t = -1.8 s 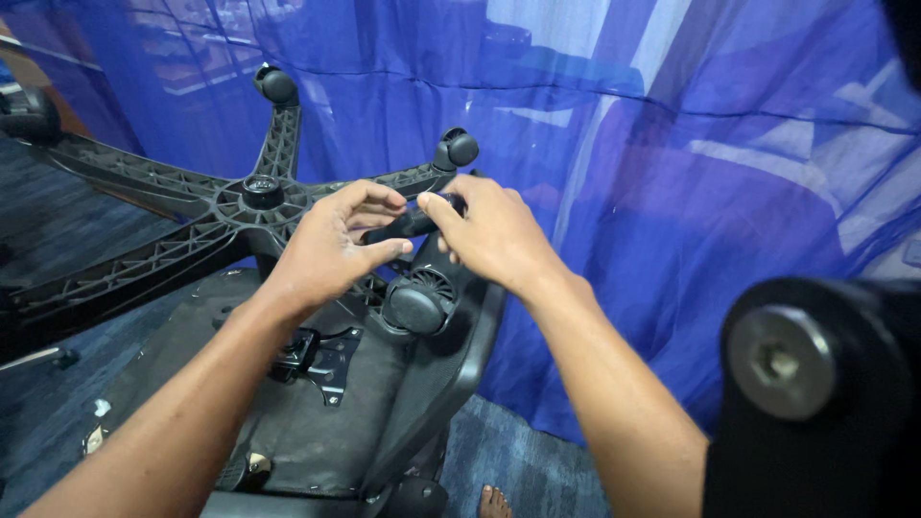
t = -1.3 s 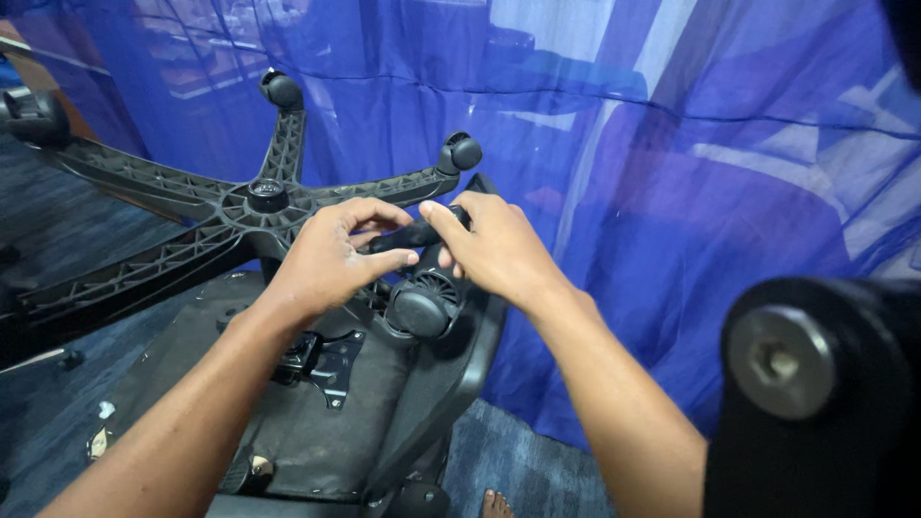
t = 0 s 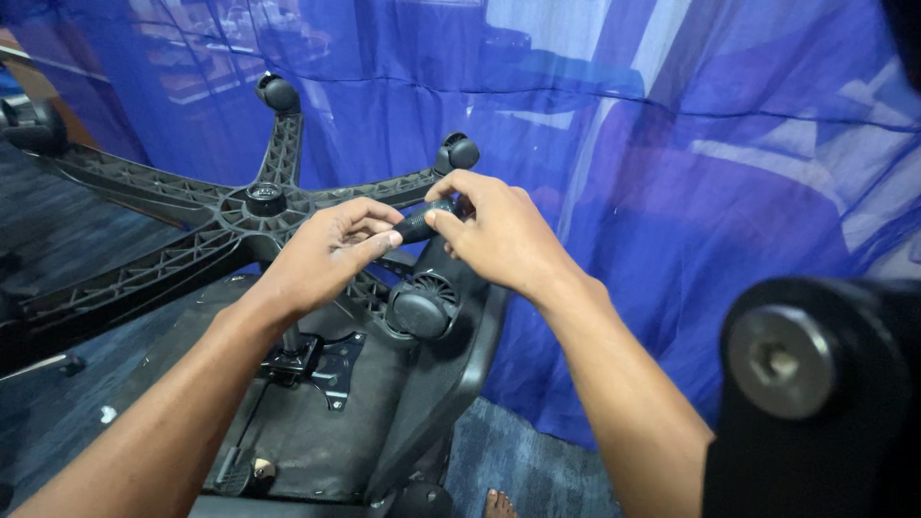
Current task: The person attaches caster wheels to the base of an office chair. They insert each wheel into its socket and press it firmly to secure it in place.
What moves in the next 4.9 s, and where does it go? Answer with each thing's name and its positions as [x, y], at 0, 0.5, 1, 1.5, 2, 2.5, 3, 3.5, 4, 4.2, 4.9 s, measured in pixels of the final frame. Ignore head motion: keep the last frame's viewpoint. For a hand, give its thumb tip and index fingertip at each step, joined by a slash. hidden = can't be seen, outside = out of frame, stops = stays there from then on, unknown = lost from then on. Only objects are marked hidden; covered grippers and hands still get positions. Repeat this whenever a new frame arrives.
left hand: [396, 241]/[403, 227] [396, 230]/[405, 218] [410, 251]/[408, 229] [401, 253]/[405, 237] [396, 240]/[407, 242] [405, 241]/[406, 234] [408, 240]/[410, 235] [411, 243]/[411, 236] [414, 257]/[422, 248] [415, 260]/[419, 241] [402, 231]/[412, 240]
right hand: [427, 214]/[432, 206] [425, 225]/[432, 196] [420, 230]/[434, 198] [422, 231]/[445, 216] [416, 224]/[432, 215] [412, 225]/[428, 206] [424, 225]/[438, 218] [425, 228]/[433, 235] [430, 235]/[441, 230] [436, 215]/[452, 263] [419, 208]/[438, 204]

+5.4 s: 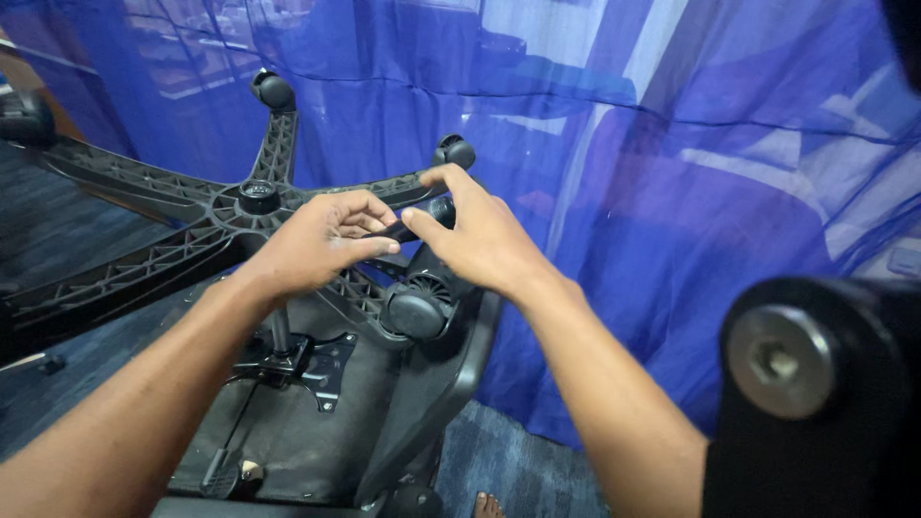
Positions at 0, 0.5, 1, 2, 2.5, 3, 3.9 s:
left hand: [391, 249]/[394, 232] [380, 249]/[383, 219] [381, 250]/[389, 229] [400, 255]/[403, 226] [408, 253]/[409, 225] [407, 255]/[412, 236] [401, 249]/[411, 218]
right hand: [404, 208]/[423, 177] [402, 188]/[427, 190] [411, 180]/[430, 213] [422, 196]/[445, 234] [425, 195]/[447, 247] [437, 219]/[459, 255] [422, 205]/[448, 251]

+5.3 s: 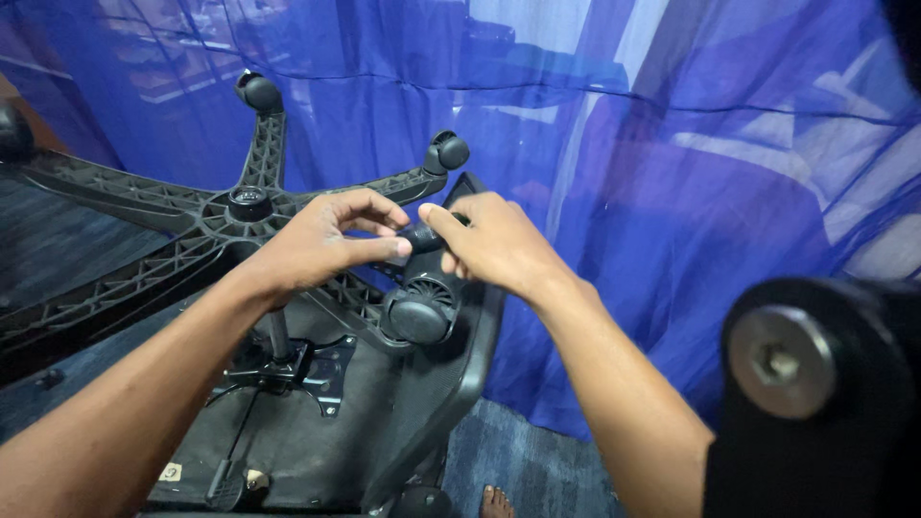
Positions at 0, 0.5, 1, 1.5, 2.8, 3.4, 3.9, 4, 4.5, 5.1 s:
black-handled screwdriver: [407, 240] [407, 240] [402, 237] [406, 246] [413, 237] [401, 240] [399, 236] [396, 240] [394, 233] [386, 236]
right hand: [424, 211]/[446, 254] [429, 204]/[446, 242] [421, 210]/[450, 256] [421, 213]/[441, 252] [428, 227]/[432, 217] [427, 215]/[450, 251] [426, 215]/[443, 239] [425, 210]/[453, 254] [411, 202]/[439, 241] [402, 209]/[435, 244]

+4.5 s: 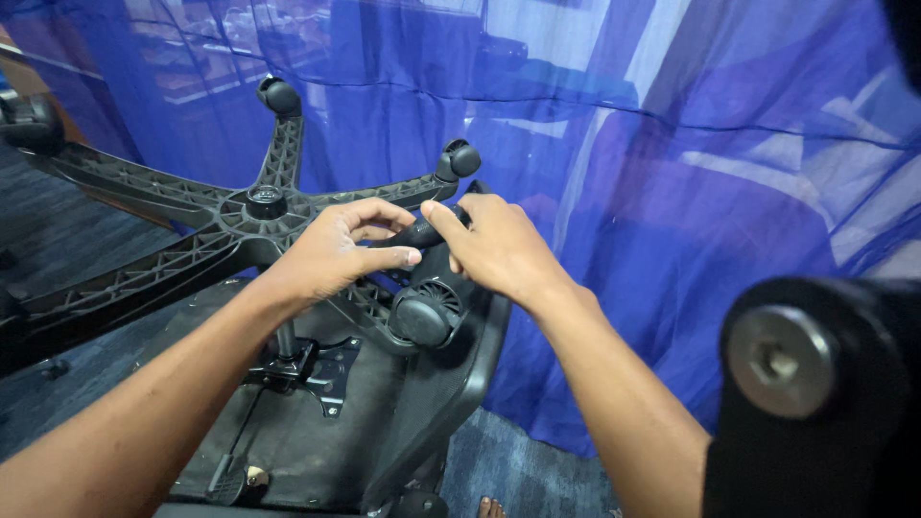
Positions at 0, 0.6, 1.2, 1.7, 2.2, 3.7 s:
black-handled screwdriver: [407, 237] [399, 240] [404, 224] [459, 196] [464, 138] [440, 104]
black five-leg chair base with casters: [265, 217] [265, 217] [265, 217] [268, 211] [284, 214] [269, 202]
left hand: [409, 259]/[413, 233] [411, 257]/[416, 235] [338, 196]/[381, 225] [369, 275]/[370, 265] [335, 305]/[333, 295] [305, 296]/[247, 255]
right hand: [426, 208]/[450, 247] [416, 214]/[446, 249] [439, 190]/[449, 203] [469, 147]/[489, 165] [468, 94]/[478, 111] [440, 63]/[443, 78]

